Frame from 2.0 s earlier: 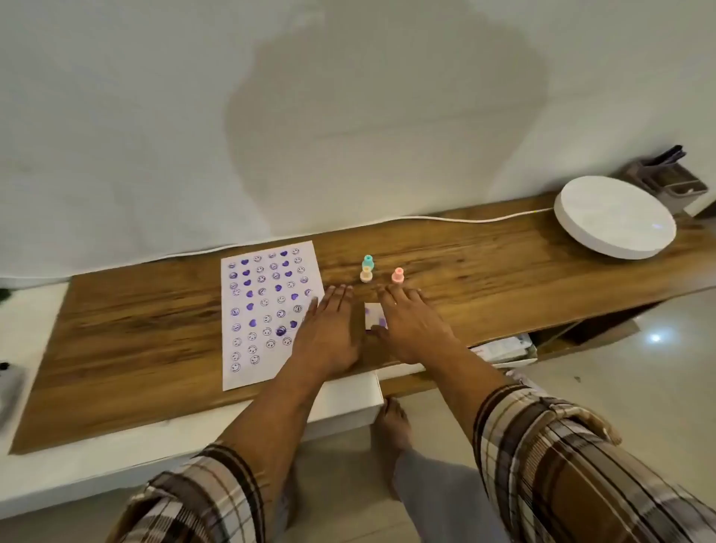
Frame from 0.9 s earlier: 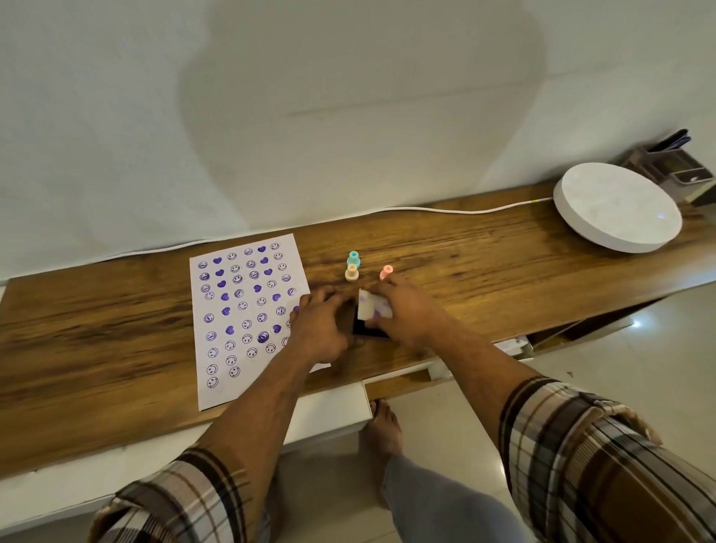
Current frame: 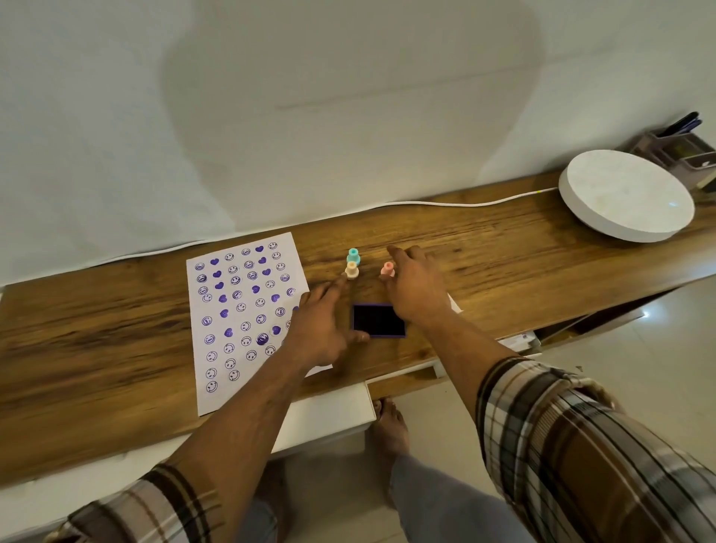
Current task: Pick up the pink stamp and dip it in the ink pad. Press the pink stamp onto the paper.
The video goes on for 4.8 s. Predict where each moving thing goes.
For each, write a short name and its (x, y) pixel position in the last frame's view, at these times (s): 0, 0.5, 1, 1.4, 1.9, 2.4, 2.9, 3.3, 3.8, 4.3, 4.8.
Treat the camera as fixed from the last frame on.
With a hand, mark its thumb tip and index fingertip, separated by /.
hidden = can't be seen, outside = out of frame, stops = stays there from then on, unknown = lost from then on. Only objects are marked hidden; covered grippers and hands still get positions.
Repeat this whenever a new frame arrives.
pink stamp: (387, 269) (383, 289) (369, 309) (387, 295) (378, 315) (377, 316) (279, 335) (243, 362) (245, 369) stops
pink stamp cap: (386, 274) (373, 290) (357, 308) (341, 301) (332, 305) (334, 303) (197, 316) (189, 327) stops
left hand: (367, 332)/(342, 273) (360, 306)/(350, 267) (355, 318)/(355, 302) (346, 308)/(343, 299) (339, 309)/(334, 304) (338, 305)/(334, 302) (206, 322)/(202, 318) (198, 330)/(196, 325) stops
right hand: (384, 272)/(393, 248) (382, 289)/(389, 282) (369, 308)/(374, 300) (389, 300)/(392, 283) (380, 311)/(382, 300) (373, 324)/(380, 304) (280, 343)/(281, 322) (246, 369)/(247, 345) (249, 375)/(248, 351) (251, 376)/(250, 353) (244, 375)/(240, 352)

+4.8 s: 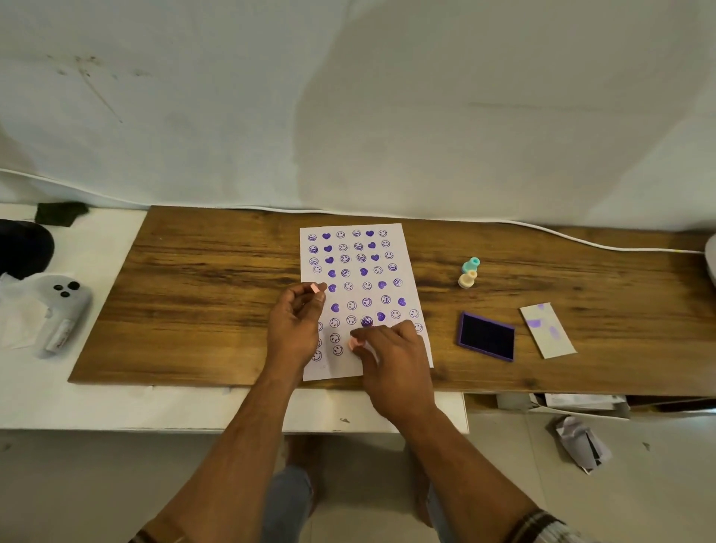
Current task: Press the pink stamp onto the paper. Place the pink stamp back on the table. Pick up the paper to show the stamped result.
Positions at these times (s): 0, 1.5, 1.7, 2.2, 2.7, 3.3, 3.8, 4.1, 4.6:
pink stamp: (355, 344) (421, 301) (420, 301) (432, 303) (504, 286) stops
pink stamp cap: (314, 288) (405, 302) (405, 302) (419, 303) (498, 289) stops
ink-stained white ink pad lid: (547, 330) (547, 330) (547, 330) (547, 330) (547, 330) (545, 321) (524, 312) (492, 332) (486, 335)
left hand: (321, 295)/(318, 286) (403, 312)/(402, 296) (405, 311)/(401, 296) (418, 311)/(417, 291) (470, 341)/(452, 289) (477, 351)/(464, 289) (472, 350)/(465, 289) (471, 361)/(462, 288) (468, 361)/(462, 288)
right hand: (354, 350)/(358, 327) (424, 307)/(426, 291) (423, 307)/(426, 291) (435, 309)/(439, 294) (508, 288)/(512, 274) (532, 331)/(561, 300) (513, 331)/(535, 284) (492, 346)/(491, 296) (487, 346)/(483, 299)

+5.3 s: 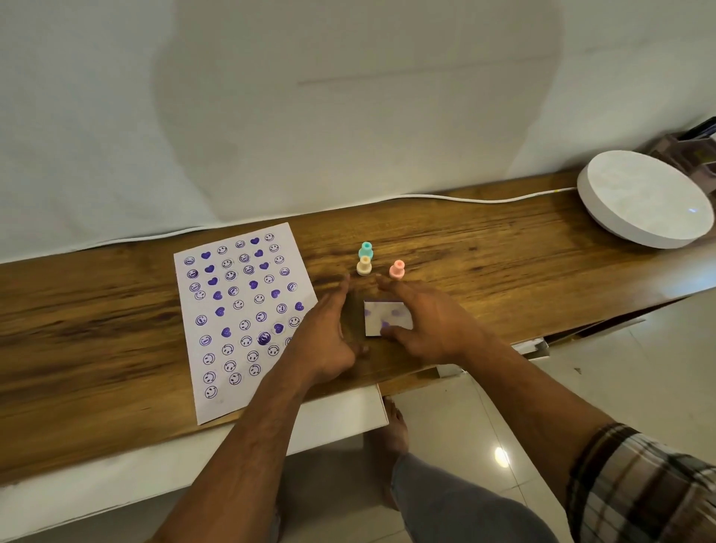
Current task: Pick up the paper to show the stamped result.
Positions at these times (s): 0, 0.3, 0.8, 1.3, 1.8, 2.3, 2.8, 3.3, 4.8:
paper sheet with purple stamp prints: (246, 318) (246, 318) (247, 311) (243, 284) (16, 163) hidden hidden hidden (226, 302)
left hand: (363, 340)/(343, 273) (262, 299)/(234, 271) (195, 309)/(195, 304) (170, 256)/(183, 254) unknown
right hand: (382, 324)/(378, 273) (310, 296)/(310, 267) (294, 312)/(300, 277) (313, 260)/(322, 246) (383, 117)/(374, 97) unknown

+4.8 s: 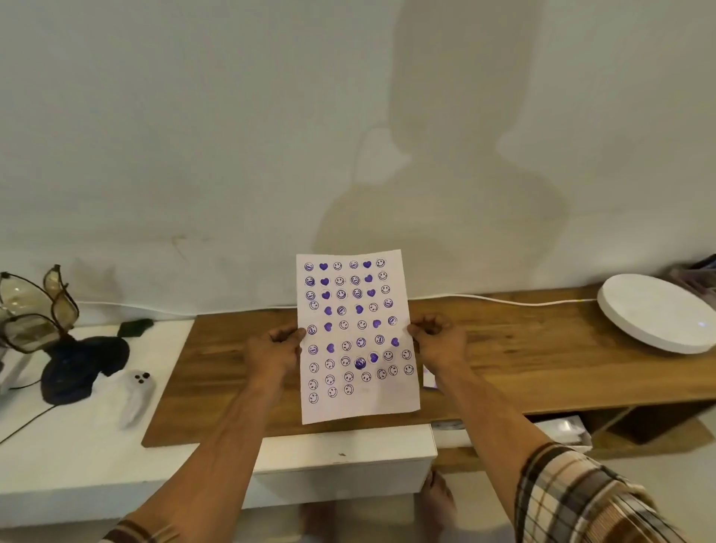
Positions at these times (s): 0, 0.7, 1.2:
paper sheet with purple stamp prints: (355, 335) (352, 373) (353, 370)
left hand: (304, 336)/(298, 333) (310, 375)/(310, 368) (317, 376)/(318, 366)
right hand: (408, 331)/(413, 327) (392, 366)/(394, 359) (381, 363)/(390, 347)

